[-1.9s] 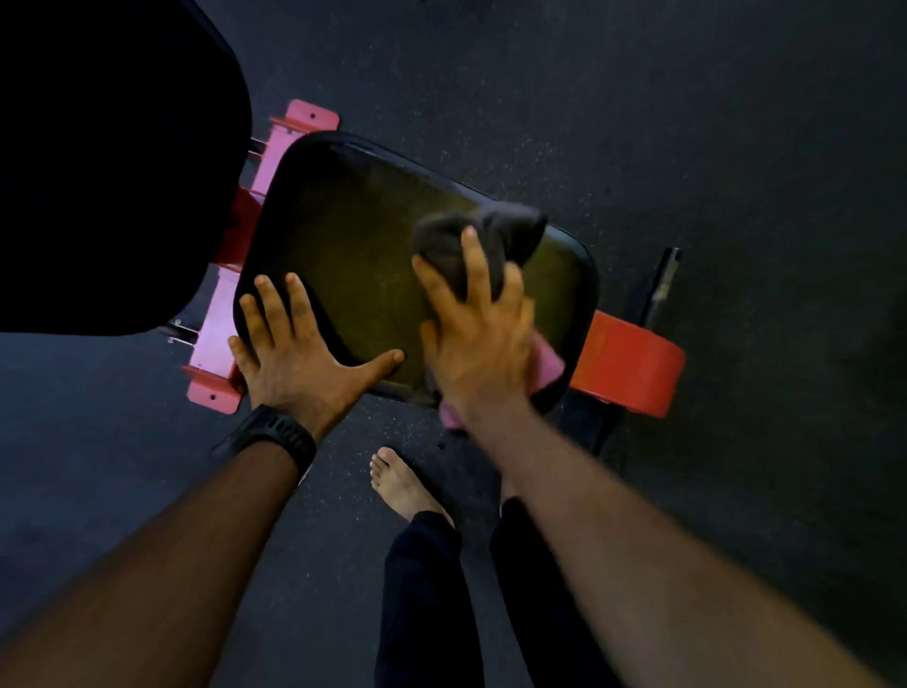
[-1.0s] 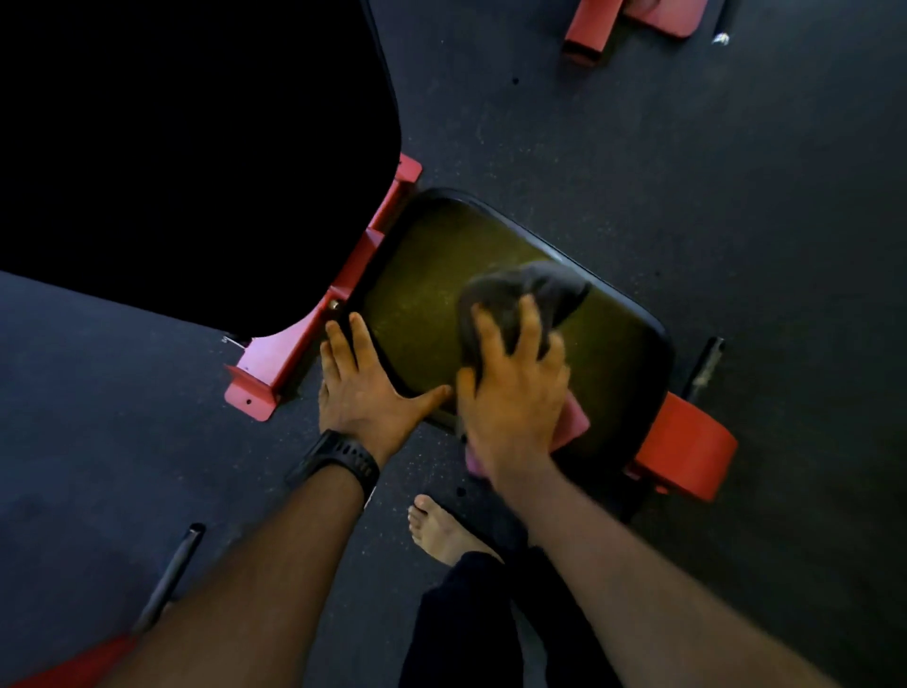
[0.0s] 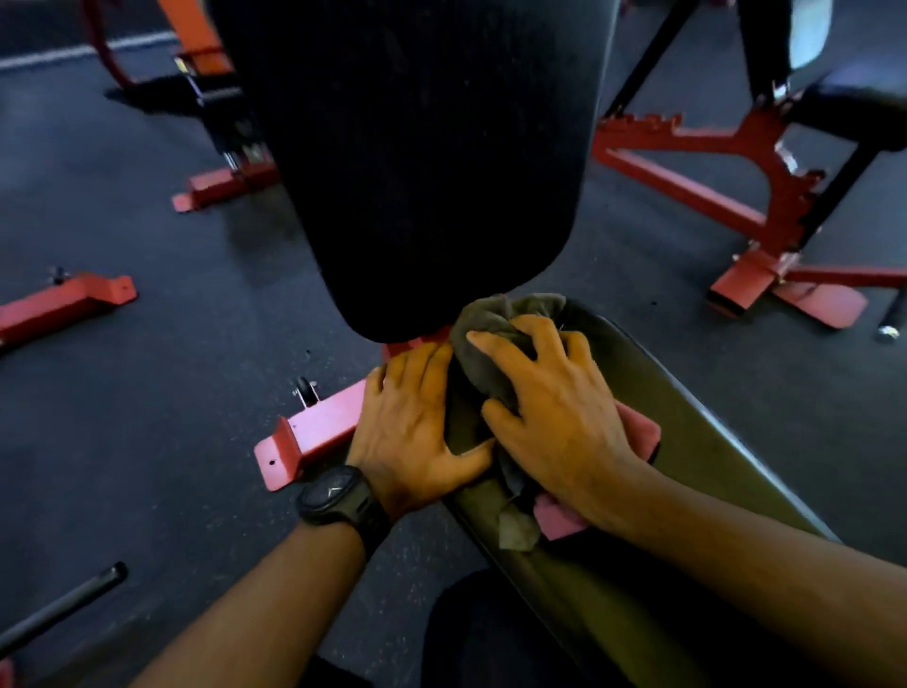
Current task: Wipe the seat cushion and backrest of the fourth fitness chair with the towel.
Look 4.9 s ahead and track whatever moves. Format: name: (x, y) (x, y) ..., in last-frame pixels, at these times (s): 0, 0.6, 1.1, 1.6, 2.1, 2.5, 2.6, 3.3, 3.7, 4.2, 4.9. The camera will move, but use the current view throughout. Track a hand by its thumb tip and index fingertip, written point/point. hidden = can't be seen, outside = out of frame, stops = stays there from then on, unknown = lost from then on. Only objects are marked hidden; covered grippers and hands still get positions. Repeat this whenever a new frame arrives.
grey and pink towel: (507, 366) outside hidden hidden hidden hidden outside outside outside outside outside
left hand: (497, 435)/(459, 344) (375, 134)/outside unknown
right hand: (483, 394)/(476, 322) (384, 123)/outside unknown

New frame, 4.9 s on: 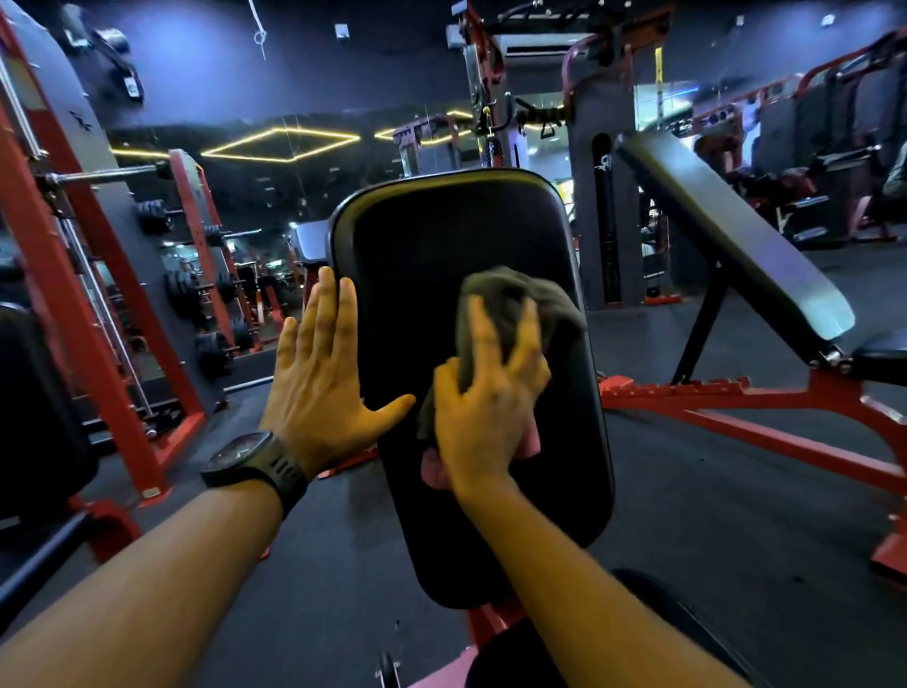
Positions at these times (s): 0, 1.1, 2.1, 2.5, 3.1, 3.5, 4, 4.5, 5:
grey and pink towel: (505, 338) (424, 325) (496, 328) (494, 386) (487, 379) (498, 428) (448, 409) (393, 361) (462, 435)
left hand: (412, 397)/(347, 284) (400, 421)/(350, 318) (416, 444)/(358, 339) (422, 447)/(358, 342) (424, 451)/(360, 347) (428, 456)/(361, 351) (409, 445)/(363, 358) (381, 424)/(345, 344) (421, 466)/(369, 377)
right hand: (452, 356)/(477, 293) (404, 363)/(383, 312) (469, 362)/(467, 306) (448, 415)/(464, 353) (453, 412)/(458, 355) (447, 452)/(466, 396) (414, 446)/(418, 390) (384, 393)/(354, 353) (436, 459)/(435, 415)

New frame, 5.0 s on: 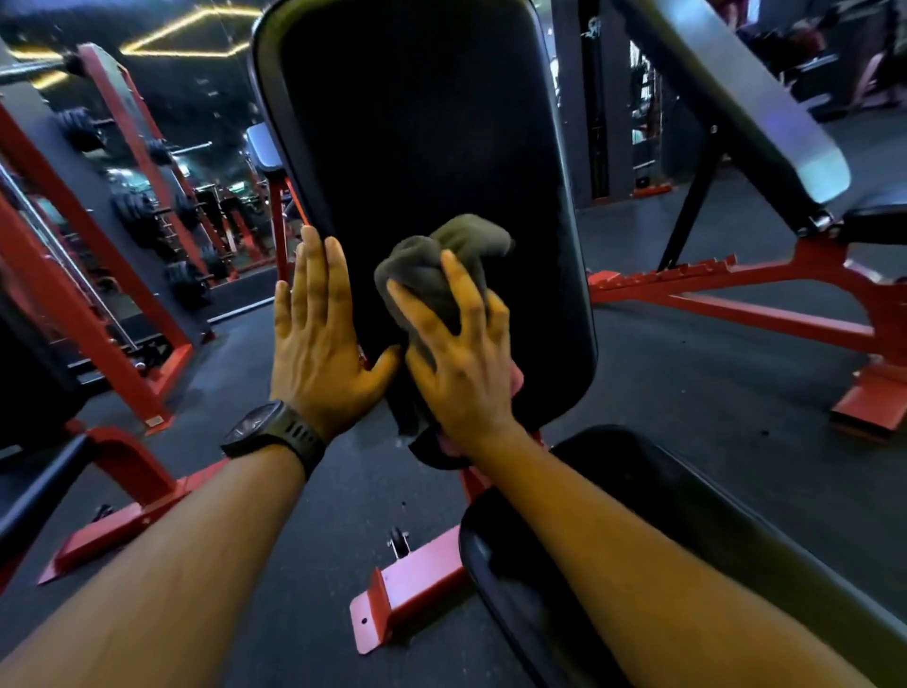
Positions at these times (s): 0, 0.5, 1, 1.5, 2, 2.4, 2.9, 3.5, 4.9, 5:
grey and pink towel: (437, 298) (495, 359) (522, 322) (537, 289) (512, 219) (532, 249) (471, 143) (499, 84) outside outside
left hand: (398, 336)/(329, 244) (415, 373)/(343, 273) (425, 382)/(351, 286) (426, 357)/(340, 264) (424, 354)/(340, 261) (414, 330)/(335, 227) (408, 301)/(322, 193) (382, 294)/(321, 192) outside outside
right hand: (412, 326)/(404, 277) (467, 366)/(500, 320) (502, 334)/(540, 289) (511, 305)/(542, 249) (476, 250)/(483, 186) (474, 271)/(505, 208) (427, 183)/(443, 95) (479, 93)/(509, 11) outside outside

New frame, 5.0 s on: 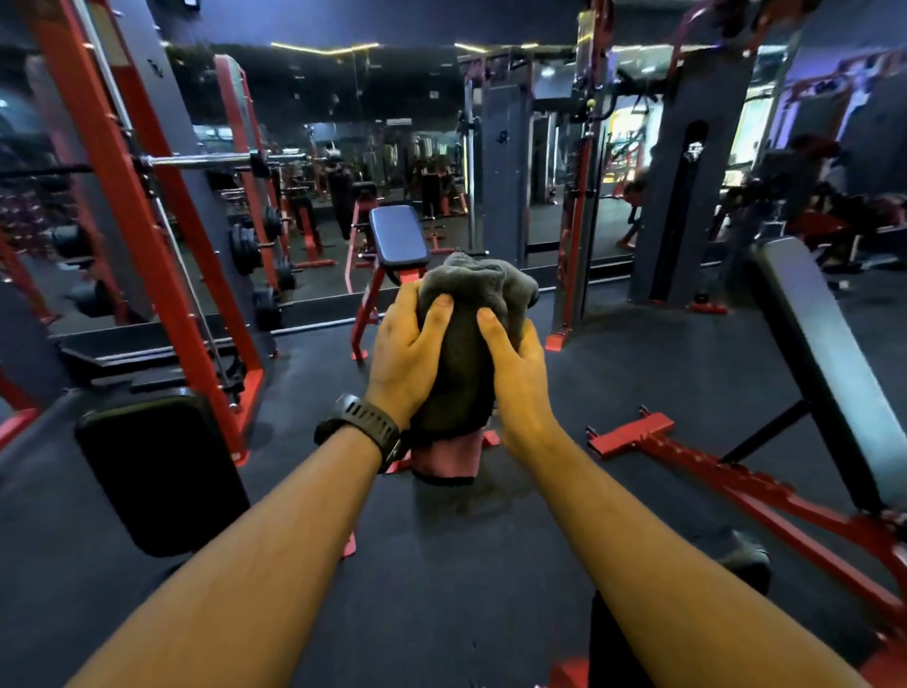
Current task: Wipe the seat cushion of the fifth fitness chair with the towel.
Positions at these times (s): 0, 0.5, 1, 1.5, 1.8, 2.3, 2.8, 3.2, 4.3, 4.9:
grey and pink towel: (462, 357) (533, 304) (591, 280) (622, 262) (676, 261) (762, 249) (785, 251) (802, 253) stops
left hand: (442, 297)/(448, 285) (529, 257)/(531, 257) (593, 240)/(598, 243) (632, 226)/(636, 236) (688, 225)/(697, 233) (783, 217)/(783, 219) (808, 226)/(796, 229) (796, 242)/(801, 237) stops
right hand: (482, 314)/(488, 302) (552, 265)/(560, 271) (614, 249)/(621, 257) (641, 235)/(656, 247) (699, 232)/(713, 247) (793, 224)/(797, 238) (785, 239)/(809, 229) (798, 250)/(818, 243) (784, 250)/(797, 242) (796, 252)/(813, 244)

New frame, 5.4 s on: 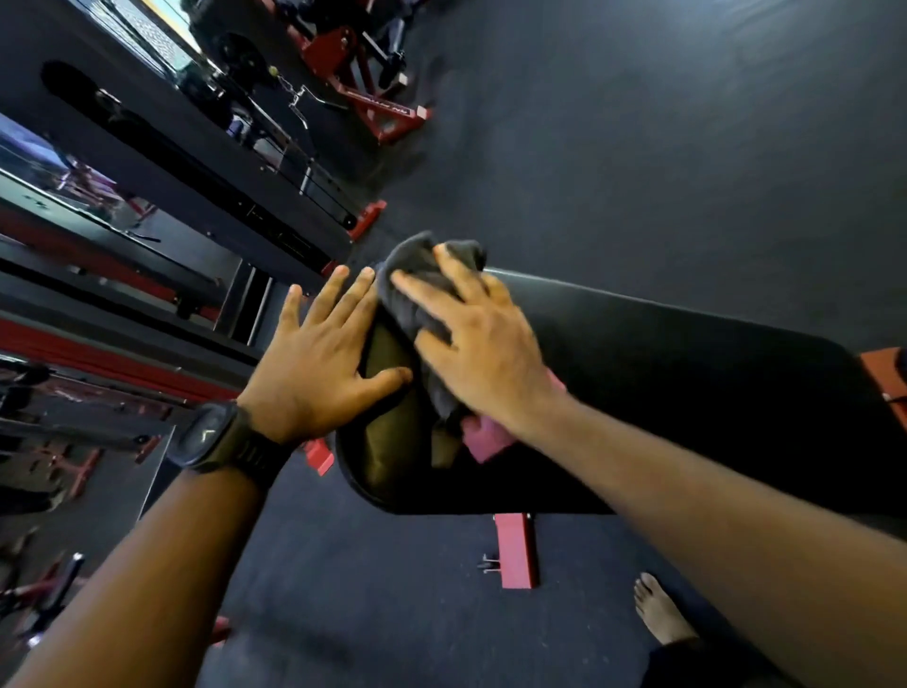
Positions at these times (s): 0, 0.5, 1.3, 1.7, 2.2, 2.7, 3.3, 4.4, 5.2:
grey and pink towel: (432, 312) (478, 303) (524, 362) (606, 370) (598, 369) (601, 363) (579, 317) (645, 317) (663, 357)
left hand: (410, 360)/(386, 271) (444, 365)/(409, 275) (492, 358)/(458, 279) (508, 361)/(470, 279) (535, 361)/(500, 286) (552, 360)/(514, 288) (558, 365)/(523, 292) (608, 364)/(566, 296) (627, 363)/(580, 303)
right hand: (418, 330)/(401, 272) (471, 322)/(464, 263) (507, 405)/(500, 341) (580, 393)/(584, 334) (579, 396)/(574, 339) (585, 395)/(579, 335) (568, 342)/(552, 294) (634, 323)/(634, 279) (644, 382)/(636, 332)

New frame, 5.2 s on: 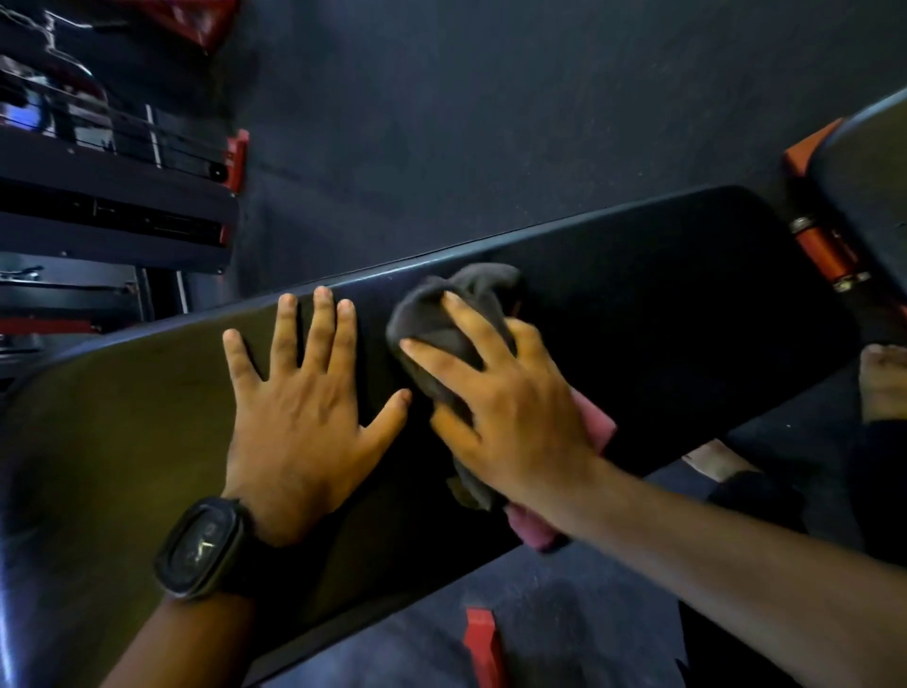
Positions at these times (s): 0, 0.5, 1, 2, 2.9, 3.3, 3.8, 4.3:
grey and pink towel: (456, 355) (459, 337) (486, 317) (529, 284) (590, 304) (682, 332) (662, 315) (694, 294)
left hand: (409, 384)/(347, 304) (438, 370)/(376, 290) (470, 359)/(408, 286) (515, 339)/(455, 268) (561, 326)/(503, 256) (575, 317)/(520, 246) (595, 310)/(540, 241) (616, 299)/(560, 233)
right hand: (436, 404)/(414, 333) (443, 384)/(417, 320) (473, 359)/(448, 298) (510, 322)/(488, 265) (568, 345)/(554, 288) (645, 361)/(644, 302) (633, 353)/(620, 294) (659, 319)/(653, 262)

